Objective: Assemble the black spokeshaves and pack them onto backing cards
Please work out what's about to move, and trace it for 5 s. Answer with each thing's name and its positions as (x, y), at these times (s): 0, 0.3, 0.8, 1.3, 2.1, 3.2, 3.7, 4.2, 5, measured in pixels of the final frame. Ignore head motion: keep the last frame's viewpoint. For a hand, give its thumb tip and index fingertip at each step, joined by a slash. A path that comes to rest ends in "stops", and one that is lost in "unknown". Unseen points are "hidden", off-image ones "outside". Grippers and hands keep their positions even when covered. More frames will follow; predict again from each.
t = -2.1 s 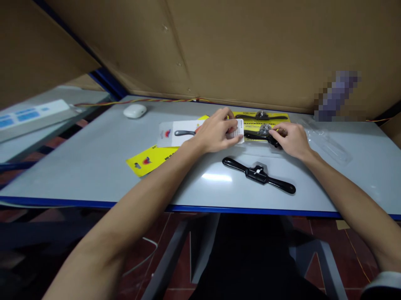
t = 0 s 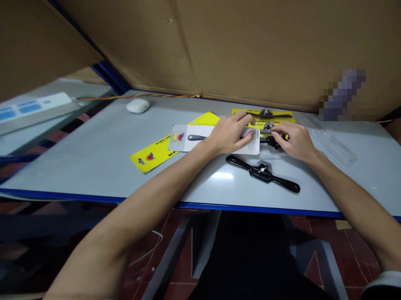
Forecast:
yellow and white backing card: (214, 139) (215, 138) (208, 128) (206, 129) (201, 124) (206, 131) (208, 132) (207, 132) (210, 135)
black spokeshave in clear blister: (273, 142) (274, 142) (266, 135) (262, 134) (253, 134) (249, 135) (254, 136) (254, 133) (259, 133)
left hand: (252, 133)/(252, 127) (241, 129)/(235, 132) (232, 119)/(228, 124) (234, 119)/(224, 128) (227, 111)/(219, 121) (239, 121)/(230, 128) (243, 122)/(237, 124) (243, 118)/(235, 124) (242, 139)/(236, 122)
right hand: (272, 133)/(268, 135) (278, 130)/(274, 130) (288, 123)/(300, 137) unknown

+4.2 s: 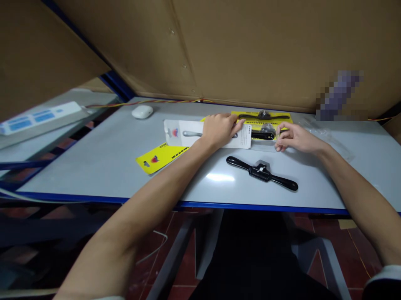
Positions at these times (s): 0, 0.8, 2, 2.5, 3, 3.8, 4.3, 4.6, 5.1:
yellow and white backing card: (208, 135) (211, 137) (227, 137) (227, 137) (227, 139) (230, 140) (239, 140) (256, 141) (257, 148)
black spokeshave in clear blister: (253, 134) (257, 134) hidden hidden hidden hidden hidden (258, 136) (259, 145)
left hand: (242, 120)/(235, 126) (242, 140)/(236, 124) (258, 142)/(242, 131) (256, 143)/(248, 130) (257, 142)/(247, 132) (256, 143)/(245, 134) (266, 145)/(256, 136) (254, 128)/(252, 125) (236, 125)/(231, 123)
right hand: (272, 146)/(279, 135) (270, 143)/(280, 134) (263, 149)/(272, 138) (265, 148)/(272, 139) (264, 147)/(271, 139) (263, 148)/(272, 143) (269, 146)/(277, 143) (287, 147)/(291, 142) (280, 150)/(284, 147)

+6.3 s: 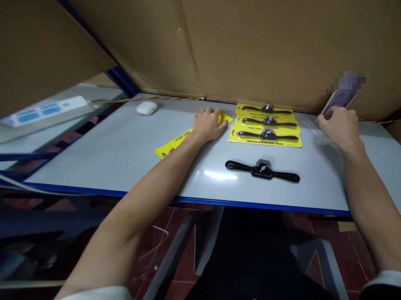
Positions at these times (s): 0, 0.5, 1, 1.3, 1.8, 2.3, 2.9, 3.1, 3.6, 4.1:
black spokeshave: (263, 171) (263, 171) (263, 169) (265, 162) (270, 148) (272, 147) (271, 151) (268, 150) (269, 140) (271, 139)
clear plastic blister cover: (328, 138) (323, 132) (263, 166) (263, 161) (270, 148) (276, 149) (275, 157) (269, 155) (268, 145) (271, 144)
left hand: (226, 120)/(222, 114) (261, 149)/(249, 149) unknown
right hand: (320, 117)/(322, 118) (313, 123)/(322, 120) (261, 175)/(259, 162) (265, 169)/(261, 158) (271, 156)/(266, 144) (271, 154)/(266, 142) (274, 158)/(272, 158) (270, 155)/(271, 152) (271, 143)/(267, 137) (275, 141)/(271, 133)

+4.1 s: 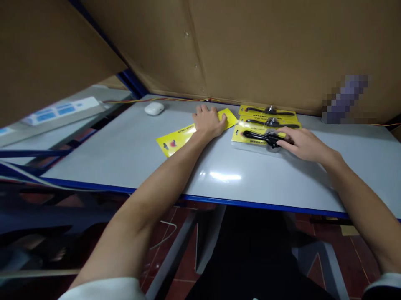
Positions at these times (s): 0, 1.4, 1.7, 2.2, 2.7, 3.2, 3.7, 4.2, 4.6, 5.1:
yellow and white backing card: (197, 133) (199, 120) (208, 130) (206, 134) (202, 138) (205, 136) (215, 140) (214, 143) (211, 144) (207, 141)
black spokeshave: (274, 140) (278, 143) (278, 144) (277, 143) (276, 143) (278, 143) (273, 144) (270, 148) (268, 149) (265, 148)
clear plastic blister cover: (273, 145) (277, 148) (278, 148) (277, 148) (276, 149) (278, 149) (274, 151) (270, 153) (268, 155) (266, 153)
left hand: (224, 114)/(217, 112) (227, 106)/(225, 112) (241, 123)/(236, 127) (240, 126)/(234, 130) (238, 125)/(230, 135) (238, 125)/(232, 135) (252, 128)/(250, 133) (259, 133)/(256, 137) (254, 135)/(247, 139) (251, 132)/(243, 137)
right hand: (278, 142)/(273, 134) (275, 132)/(285, 143) (277, 133)/(284, 141) (276, 132)/(278, 136) (276, 132)/(277, 137) (277, 132)/(277, 137) (275, 134)/(275, 137) (271, 137)/(271, 141) (270, 139)/(270, 142) (273, 137)/(274, 139)

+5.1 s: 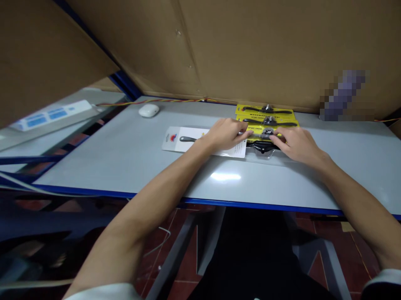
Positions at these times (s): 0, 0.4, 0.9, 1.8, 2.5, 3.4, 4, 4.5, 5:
yellow and white backing card: (204, 142) (202, 137) (194, 130) (199, 136) (201, 139) (212, 144) (216, 149) (225, 153) (226, 151)
black spokeshave: (263, 148) (257, 146) (246, 138) (251, 138) (253, 138) (259, 144) (263, 147) (264, 144) (266, 142)
clear plastic blister cover: (264, 152) (258, 151) (248, 144) (252, 144) (254, 144) (260, 150) (264, 154) (265, 149) (265, 144)
left hand: (249, 132)/(241, 137) (246, 129)/(236, 135) (234, 117)/(225, 128) (235, 117)/(224, 128) (238, 121)/(229, 132) (252, 127)/(241, 137) (263, 132)/(250, 141) (274, 136)/(265, 137) (268, 130)/(266, 133)
right hand: (271, 136)/(273, 138) (273, 132)/(273, 138) (270, 142)/(270, 139) (276, 137)/(274, 136) (276, 135)/(277, 134) (271, 141)/(270, 139) (263, 152)/(260, 141) (262, 170)/(244, 148) (255, 157)/(247, 135)

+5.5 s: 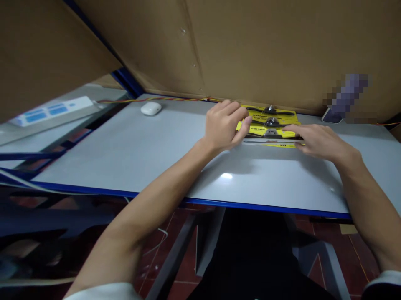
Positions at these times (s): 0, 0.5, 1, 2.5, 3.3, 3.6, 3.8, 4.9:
yellow and white backing card: (266, 143) (272, 155) (271, 155) (269, 152) (273, 147) (282, 156) (277, 155) (267, 156)
black spokeshave: (269, 140) (273, 153) (273, 152) (271, 150) (275, 147) hidden hidden hidden
clear plastic blister cover: (268, 141) (273, 154) (273, 153) (271, 151) (275, 147) hidden hidden hidden
left hand: (250, 116)/(244, 123) (265, 150)/(262, 150) (236, 119)/(231, 129) (236, 126)/(231, 134) (237, 109)/(235, 128) (252, 126)/(240, 135) (249, 121)/(235, 131) (248, 126)/(238, 135)
right hand: (294, 145)/(282, 133) (281, 164)/(278, 145) (282, 145)/(288, 148) (266, 159)/(265, 146) (271, 148)/(269, 147) (271, 141)/(269, 150) (270, 137)/(263, 147) (273, 158)/(268, 153)

